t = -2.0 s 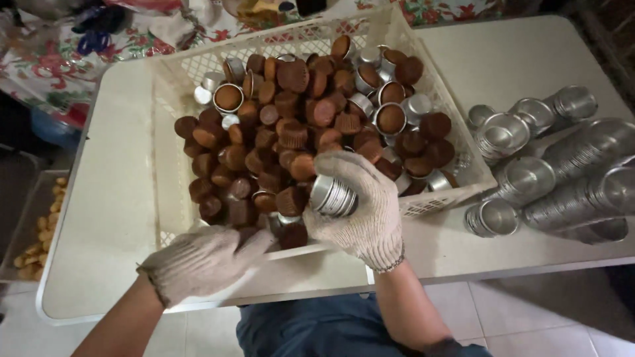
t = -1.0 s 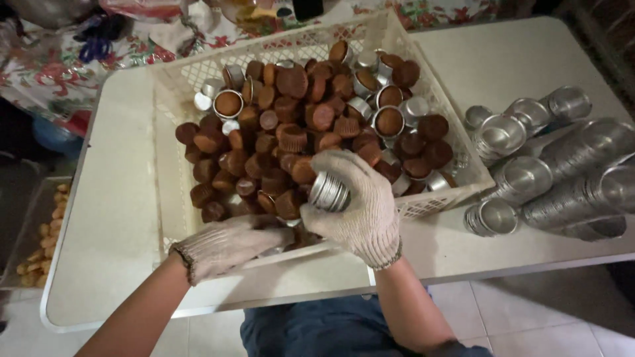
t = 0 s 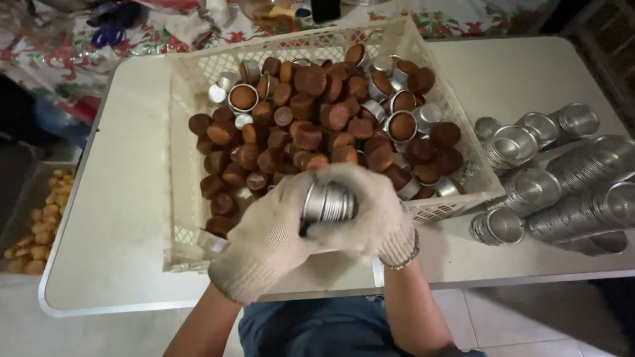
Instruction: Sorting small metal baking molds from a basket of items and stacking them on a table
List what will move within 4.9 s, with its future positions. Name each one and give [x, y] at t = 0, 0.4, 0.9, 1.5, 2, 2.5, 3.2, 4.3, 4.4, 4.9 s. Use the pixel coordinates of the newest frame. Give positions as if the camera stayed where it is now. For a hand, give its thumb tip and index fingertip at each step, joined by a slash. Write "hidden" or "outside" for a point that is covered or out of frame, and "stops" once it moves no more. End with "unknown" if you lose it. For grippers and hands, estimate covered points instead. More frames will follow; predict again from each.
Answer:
stack of nested metal molds: [332, 203] [344, 204] [352, 191] [357, 180] [373, 193] [330, 215] [346, 213] [339, 217] [338, 216] [342, 224]
small metal mold: [312, 202] [300, 208] [283, 216] [259, 190] [278, 204] [289, 217] [328, 210] hidden hidden hidden
small brown cake: hidden [326, 206] [327, 184] [341, 169] [360, 179] hidden hidden hidden hidden hidden
small metal mold: hidden hidden hidden hidden hidden hidden hidden [289, 205] [289, 201] [312, 211]
left hand: [331, 240]/[316, 183] [315, 226]/[326, 189] [299, 204]/[293, 203] [265, 178]/[259, 168] [279, 199]/[289, 179] [292, 200]/[298, 180] [293, 191]/[295, 180] [291, 208]/[285, 203] [297, 201]/[292, 187] [316, 219]/[318, 180]
right hand: [312, 230]/[319, 180] [312, 220]/[318, 172] [316, 201]/[337, 159] [322, 189]/[357, 150] [331, 192]/[355, 160] [301, 229]/[310, 185] [309, 237]/[317, 196] [311, 236]/[316, 190] [310, 235]/[315, 189] [317, 259]/[318, 195]

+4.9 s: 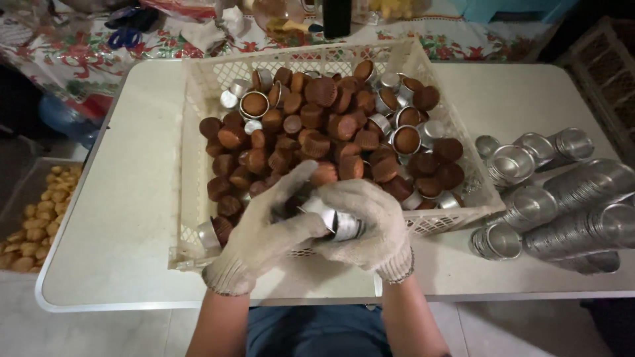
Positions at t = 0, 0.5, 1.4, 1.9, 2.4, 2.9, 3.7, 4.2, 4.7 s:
stack of nested metal molds: [345, 225] [336, 225] [351, 202] [348, 205] [350, 204] [336, 210] [332, 221] [341, 210] [329, 209]
small metal mold: [316, 211] [312, 213] [333, 188] [331, 190] [332, 189] hidden hidden hidden hidden
small metal mold: [207, 234] [207, 234] hidden hidden hidden [314, 192] hidden hidden hidden
left hand: [320, 219]/[323, 182] [310, 229]/[318, 168] [224, 220]/[222, 216] [226, 233]/[217, 230] [249, 220]/[242, 214] [295, 182]/[300, 167] [310, 210]/[327, 181] [305, 191]/[305, 191] [324, 187]/[328, 194]
right hand: [319, 259]/[323, 195] [317, 248]/[308, 204] [319, 207]/[345, 178] [318, 211]/[344, 179] [319, 211]/[348, 178] [311, 217]/[324, 185] [313, 239]/[313, 192] [318, 221]/[331, 188] [317, 231]/[334, 185]

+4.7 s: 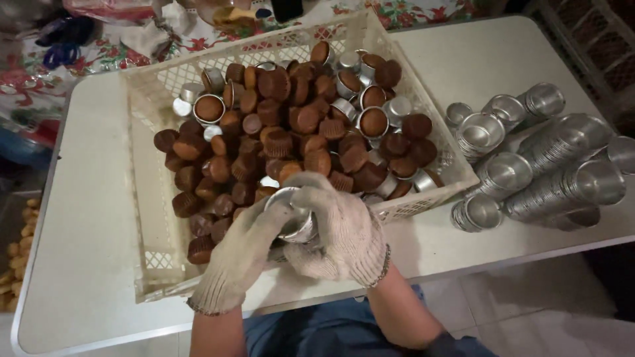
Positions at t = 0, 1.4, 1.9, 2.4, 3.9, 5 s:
stack of nested metal molds: [295, 218] outside [594, 213] [612, 195] hidden hidden
right hand: [284, 246]/[296, 193] [601, 226]/outside [564, 215]/[601, 200] outside [294, 207]/[269, 162] [239, 182]/[220, 180]

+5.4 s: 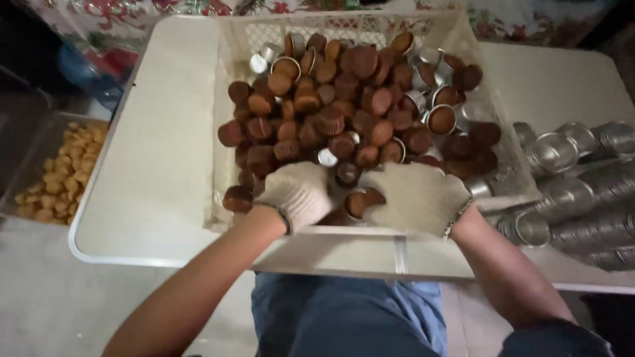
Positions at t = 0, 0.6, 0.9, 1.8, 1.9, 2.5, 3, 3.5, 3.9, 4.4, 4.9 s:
small metal mold: hidden [283, 128] [287, 141] [310, 144] [325, 162] [337, 153] [344, 166] [351, 145] [334, 147] hidden hidden
small stack of metal molds: [358, 204] [358, 204] [356, 200] [350, 186] [353, 173] [395, 141] [376, 166] [374, 169] [379, 168] [392, 159] [385, 162]
small brown cake: [357, 204] [357, 204] [356, 200] [351, 186] [352, 173] hidden hidden hidden hidden hidden [355, 154]
left hand: [342, 196]/[318, 197] [274, 121]/[273, 103] [301, 130]/[283, 118] [327, 154]/[308, 111] [340, 158]/[322, 126] [362, 156]/[335, 135] [370, 185]/[355, 142] [364, 181]/[387, 146] [365, 187]/[358, 148] [387, 167]/[368, 147] [326, 159]/[329, 142]
right hand: [371, 222]/[369, 204] [359, 197]/[361, 182] [349, 193]/[358, 186] [342, 215]/[352, 176] [347, 203]/[352, 158] [365, 151]/[393, 110] [360, 183]/[357, 140] [366, 195]/[356, 162] [358, 186]/[363, 145] [379, 157]/[368, 131] [371, 165]/[363, 143]

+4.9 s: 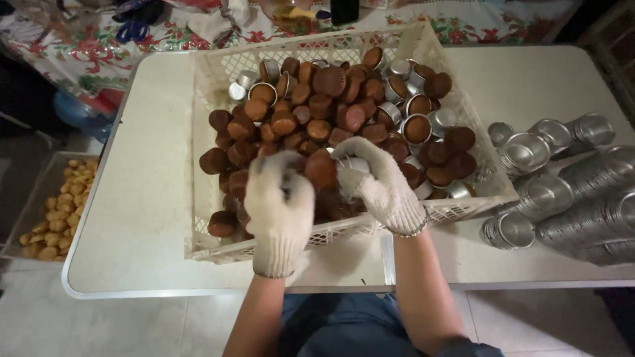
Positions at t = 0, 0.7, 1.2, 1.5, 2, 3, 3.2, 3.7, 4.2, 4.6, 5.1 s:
small stack of metal molds: [351, 174] [347, 192] [410, 159] [414, 159] [409, 156] [401, 159] [406, 157] [361, 186] [355, 181] [365, 170] [353, 183]
small metal mold: hidden hidden hidden [331, 156] [331, 156] [331, 158] [331, 158] [309, 155] [304, 159] [301, 152] [324, 167]
left hand: [294, 175]/[297, 159] [336, 174]/[337, 141] [342, 170]/[329, 140] [321, 125]/[315, 118] [325, 184]/[320, 145] [319, 199]/[330, 173] [320, 195]/[342, 156] [338, 154]/[307, 127] [334, 155]/[304, 132] [326, 159]/[302, 131] [326, 162]/[314, 146]
right hand: [336, 179]/[330, 157] [330, 211]/[322, 173] [381, 154]/[392, 140] [386, 148]/[400, 137] [383, 149]/[394, 138] [374, 151]/[387, 138] [374, 153]/[388, 138] [326, 199]/[335, 152] [330, 192]/[337, 151] [344, 176]/[356, 141] [330, 194]/[334, 154]

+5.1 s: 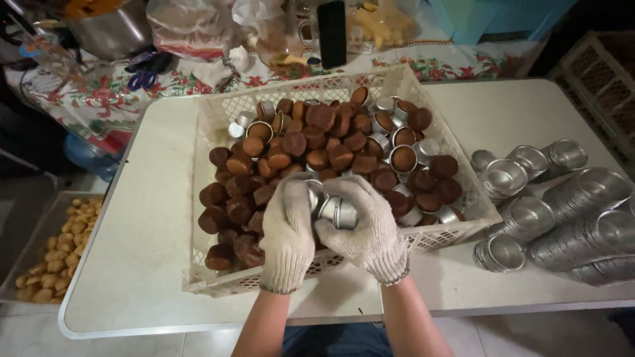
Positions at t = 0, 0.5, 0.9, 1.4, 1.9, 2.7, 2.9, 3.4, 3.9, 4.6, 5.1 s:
small stack of metal molds: [339, 211] [336, 213] [337, 218] [328, 229] [328, 232] [327, 232] [328, 232] [327, 233] [328, 232] [319, 244] [298, 244]
small metal mold: hidden hidden hidden hidden hidden hidden hidden hidden hidden [262, 224] [242, 207]
left hand: [315, 192]/[304, 178] [321, 218]/[312, 203] [259, 141]/[252, 131] [270, 147]/[269, 139] [308, 161]/[290, 145] [252, 156]/[264, 121] [261, 171]/[275, 131] [250, 157]/[263, 134] [250, 153]/[254, 137] [281, 228]/[267, 206] [268, 217]/[274, 240]
right hand: [318, 222]/[320, 185] [333, 235]/[317, 188] [318, 232]/[315, 203] [312, 243]/[309, 214] [312, 244]/[309, 217] [311, 243]/[310, 216] [313, 242]/[312, 215] [312, 244]/[312, 217] [312, 240]/[313, 216] [289, 264]/[284, 219] [281, 259]/[271, 217]

